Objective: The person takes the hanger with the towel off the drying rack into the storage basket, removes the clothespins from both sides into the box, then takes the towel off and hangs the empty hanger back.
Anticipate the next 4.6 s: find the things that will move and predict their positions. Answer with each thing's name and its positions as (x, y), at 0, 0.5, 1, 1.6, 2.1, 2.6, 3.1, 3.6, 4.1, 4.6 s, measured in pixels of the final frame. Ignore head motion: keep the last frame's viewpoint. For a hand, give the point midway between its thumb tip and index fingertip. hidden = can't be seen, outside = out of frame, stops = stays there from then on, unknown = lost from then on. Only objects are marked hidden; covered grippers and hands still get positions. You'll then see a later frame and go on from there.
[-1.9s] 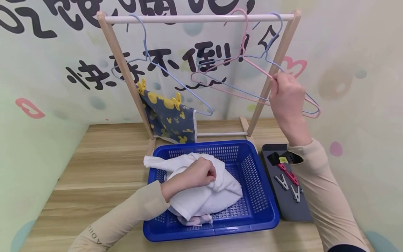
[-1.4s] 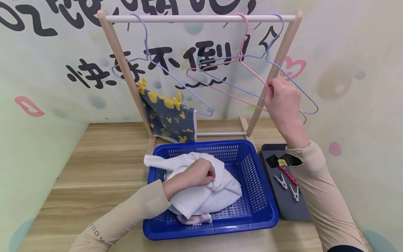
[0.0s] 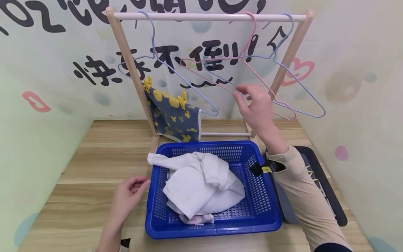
blue wire hanger: (164, 81) (164, 81) (162, 82) (171, 75) (202, 63) (221, 94) (215, 142) (213, 158) (212, 158) (210, 162)
gray-blue towel with yellow pattern: (174, 117) (174, 117) (173, 116) (183, 113) (206, 111) (220, 141) (216, 173) (213, 180) stops
yellow clothespin: (183, 100) (183, 100) (181, 101) (193, 95) (229, 89) (252, 123) (247, 162) (242, 176) (242, 176) (241, 179)
yellow clothespin: (148, 85) (148, 85) (147, 85) (155, 83) (175, 73) (185, 108) (188, 156) (190, 171) (188, 173) (187, 178)
left hand: (149, 180) (152, 185) (154, 186) (154, 187) (154, 187) (154, 187) (154, 187) (151, 183) (146, 155) (152, 163)
right hand: (235, 90) (208, 99) (202, 103) (217, 90) (264, 84) (295, 114) (277, 151) (267, 166) (267, 165) (263, 166)

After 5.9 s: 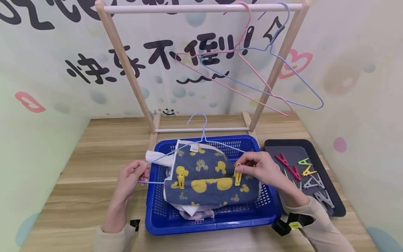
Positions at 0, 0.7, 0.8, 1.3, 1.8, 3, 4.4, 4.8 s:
gray-blue towel with yellow pattern: (208, 180) (207, 179) (207, 179) (207, 178) (208, 178) (206, 192) (208, 177) (208, 177)
yellow clothespin: (238, 176) (293, 154) (292, 167) (286, 192) stops
yellow clothespin: (181, 179) (179, 179) (179, 179) (179, 178) (180, 178) (182, 179) (308, 187) (310, 203)
right hand: (235, 167) (290, 149) (289, 160) (281, 184) (275, 149) (180, 175) (305, 180) (308, 197)

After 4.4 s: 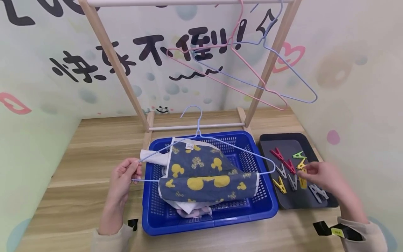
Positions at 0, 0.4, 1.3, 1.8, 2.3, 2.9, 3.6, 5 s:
blue wire hanger: (200, 158) (200, 158) (199, 158) (201, 159) (202, 159) (202, 159) (202, 158) (233, 107)
yellow clothespin: (303, 181) (305, 196) (305, 198) (304, 195) hidden hidden hidden hidden
left hand: (140, 163) (139, 163) (138, 163) (139, 162) (139, 163) (141, 164) (177, 179) (170, 216)
right hand: (300, 174) (303, 190) (301, 187) (274, 153) (249, 158) (248, 155) (249, 154) (275, 125)

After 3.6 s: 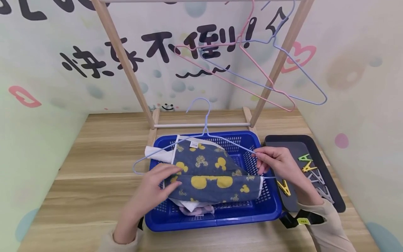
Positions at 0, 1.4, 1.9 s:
blue wire hanger: (207, 157) (239, 107) hidden
gray-blue towel with yellow pattern: (208, 174) (200, 177) hidden
left hand: (180, 177) (172, 213) unknown
right hand: (254, 155) (281, 127) unknown

